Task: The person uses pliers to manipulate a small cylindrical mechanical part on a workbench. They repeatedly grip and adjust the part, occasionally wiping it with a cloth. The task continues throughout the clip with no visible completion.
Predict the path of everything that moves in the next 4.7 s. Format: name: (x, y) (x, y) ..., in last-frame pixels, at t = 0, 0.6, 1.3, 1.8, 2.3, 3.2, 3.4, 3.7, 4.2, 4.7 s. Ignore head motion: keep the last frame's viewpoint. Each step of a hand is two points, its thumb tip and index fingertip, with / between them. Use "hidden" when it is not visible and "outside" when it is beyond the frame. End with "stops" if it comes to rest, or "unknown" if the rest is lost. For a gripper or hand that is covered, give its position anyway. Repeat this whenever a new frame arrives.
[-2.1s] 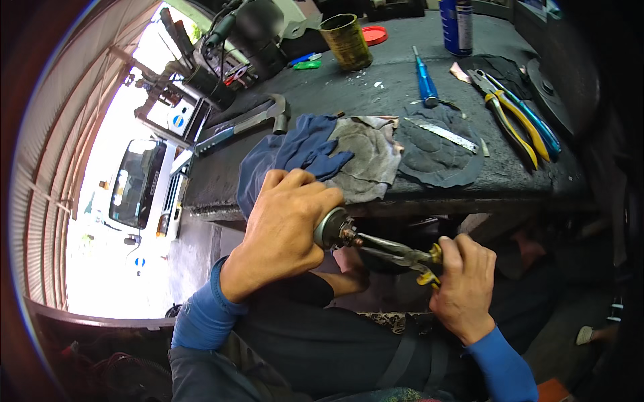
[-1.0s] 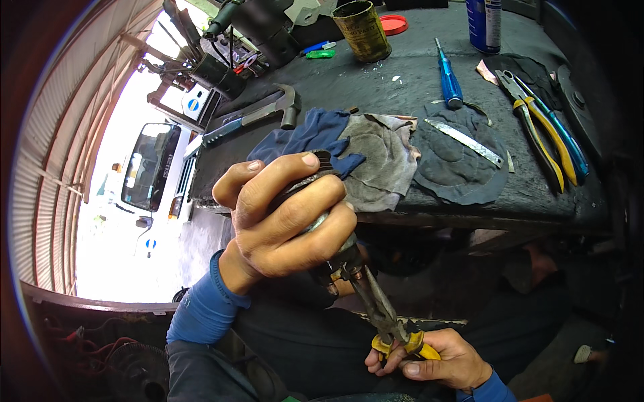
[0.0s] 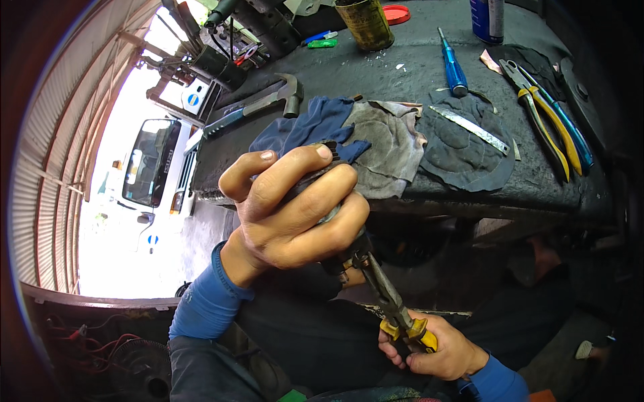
cylindrical metal starter solenoid: (328, 215) (344, 225) (343, 286) (359, 273) (359, 253) (349, 255) (350, 256) (352, 253) (343, 274) (352, 262)
yellow-handled needle-nose pliers: (396, 314) (426, 265) (451, 289) (492, 291) (421, 342) (411, 347) (418, 333) (433, 297) (450, 286) (409, 345)
left hand: (343, 202)/(350, 208) (347, 219)/(345, 193) (324, 324)/(353, 303) (349, 304)/(357, 273) (366, 251)/(380, 244) (359, 257)/(371, 245) (355, 242)/(364, 239) (344, 256)/(361, 226) (329, 303)/(352, 277) (357, 259)/(374, 234)
right hand: (403, 370)/(378, 335) (454, 302)/(457, 259) (496, 264)/(490, 266) (481, 334)/(481, 317) (428, 376)/(408, 364) (411, 383)/(398, 365) (412, 372)/(419, 357) (448, 337)/(457, 318) (486, 289)/(493, 278) (420, 386)/(402, 382)

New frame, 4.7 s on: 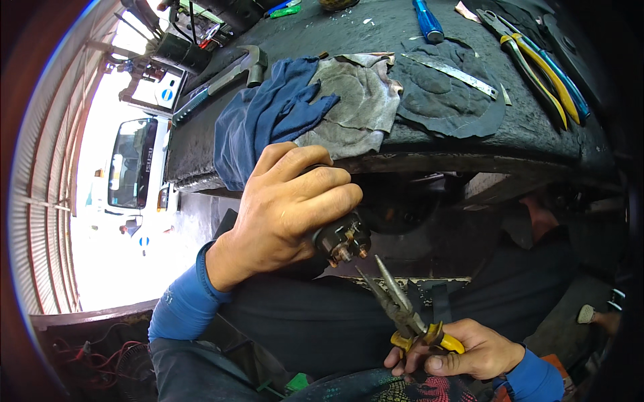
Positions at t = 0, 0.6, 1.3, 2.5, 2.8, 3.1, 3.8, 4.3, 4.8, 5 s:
cylindrical metal starter solenoid: (332, 231) (327, 227) (322, 223) (308, 188) (308, 195) (314, 191) (314, 196) (317, 209) (318, 282) (322, 255)
yellow-handled needle-nose pliers: (408, 320) (401, 321) (402, 316) (432, 241) (430, 242) (429, 237) (415, 232) (423, 238) (445, 269) (449, 256)
left hand: (338, 228)/(354, 196) (337, 217)/(349, 205) (329, 210)/(341, 208) (359, 220)/(337, 167) (362, 217)/(354, 158) (360, 225)/(347, 175) (354, 222)/(328, 166) (324, 235)/(329, 186) (304, 332)/(352, 299) (327, 313)/(359, 262)
right hand: (424, 366)/(404, 362) (414, 368)/(403, 371) (402, 361)/(394, 340) (423, 284)/(436, 272) (418, 284)/(432, 269) (418, 281)/(433, 263) (418, 279)/(433, 254) (437, 284)/(449, 258) (470, 286)/(475, 263) (442, 295)/(458, 268)

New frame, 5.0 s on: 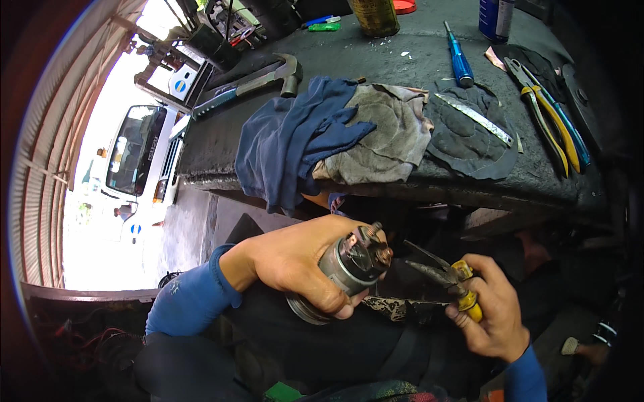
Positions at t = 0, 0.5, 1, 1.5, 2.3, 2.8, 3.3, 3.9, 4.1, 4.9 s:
cylindrical metal starter solenoid: (345, 269) (357, 239) (355, 239) (344, 294) (365, 246) (365, 245) (358, 262) (360, 247) (364, 244) (349, 283)
yellow-handled needle-nose pliers: (453, 280) (436, 282) (433, 280) (438, 294) (430, 288) (428, 286) (427, 292) (434, 286) (429, 288) (422, 291)
left hand: (346, 324)/(378, 279) (377, 281)/(378, 232) (368, 265)/(370, 218) (337, 341)/(362, 312) (365, 271)/(372, 234) (369, 270)/(366, 221) (355, 295)/(375, 258) (369, 288)/(379, 253) (371, 279)/(376, 242) (344, 332)/(358, 309)
right hand: (443, 315)/(459, 292) (425, 321)/(445, 297) (425, 320)/(444, 300) (453, 305)/(456, 288) (417, 320)/(435, 302) (413, 317)/(433, 301) (419, 315)/(431, 301) (415, 315)/(429, 297) (411, 319)/(427, 300) (406, 308)/(418, 295)

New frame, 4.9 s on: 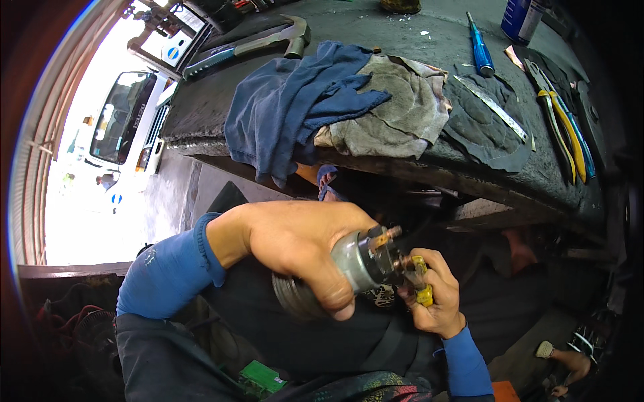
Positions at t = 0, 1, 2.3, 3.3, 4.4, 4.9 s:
cylindrical metal starter solenoid: (347, 266) (363, 229) (360, 221) (359, 224) stops
left hand: (340, 321)/(355, 295) (364, 264)/(368, 221) (357, 257)/(361, 214) (372, 260)/(372, 218) (369, 273)/(380, 227) (368, 263)/(368, 218)
right hand: (397, 295)/(411, 282) (396, 304)/(412, 291) (393, 300)/(410, 285) (383, 305)/(400, 285) (384, 306)/(399, 284) (387, 301)/(405, 286)

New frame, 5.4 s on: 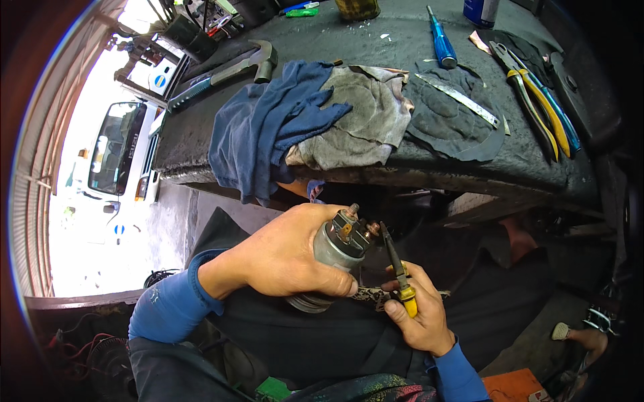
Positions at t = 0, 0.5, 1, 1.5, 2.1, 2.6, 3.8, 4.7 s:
cylindrical metal starter solenoid: (337, 248) (341, 237) (335, 268) (341, 237) (337, 273) (339, 238) (333, 237) (333, 234)
yellow-handled needle-nose pliers: (401, 276) (394, 277) (394, 282) (395, 275) (393, 284) (391, 277) (385, 275) (382, 275)
left hand: (357, 288)/(363, 249) (348, 270)/(343, 228) (345, 315)/(360, 276) (350, 266)/(345, 227) (339, 319)/(354, 288) (347, 265)/(340, 227) (342, 270)/(336, 232) (342, 267)/(342, 232)
right hand: (382, 306)/(386, 286) (374, 309)/(390, 287) (370, 308)/(377, 289) (375, 304)/(391, 285) (370, 305)/(376, 288) (372, 304)/(388, 284) (365, 300)/(377, 284) (367, 301)/(372, 288)

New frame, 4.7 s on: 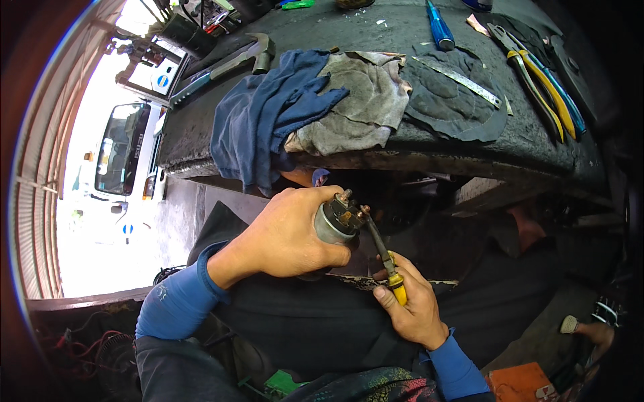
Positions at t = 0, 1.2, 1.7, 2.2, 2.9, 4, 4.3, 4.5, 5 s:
cylindrical metal starter solenoid: (336, 221) (330, 220) (323, 207) (325, 210) (327, 218) (331, 224) (329, 217) (327, 212) (325, 209)
yellow-handled needle-nose pliers: (388, 263) (414, 279) (398, 300) (399, 303) (406, 298) (410, 279) (409, 294) (401, 300) (404, 290)
left hand: (345, 254)/(346, 219) (331, 235)/(341, 191) (332, 206)/(343, 207) (335, 209)/(345, 209) (328, 215)/(346, 200) (331, 219)/(347, 202) (327, 211)/(342, 195) (331, 208)/(342, 200) (329, 205)/(341, 195)
right hand: (373, 290)/(378, 277) (406, 314)/(403, 303) (413, 336)/(386, 327) (407, 335)/(389, 333) (404, 332)/(400, 322) (420, 307)/(428, 287) (404, 330)/(398, 316) (407, 336)/(387, 321) (401, 323)/(406, 299)

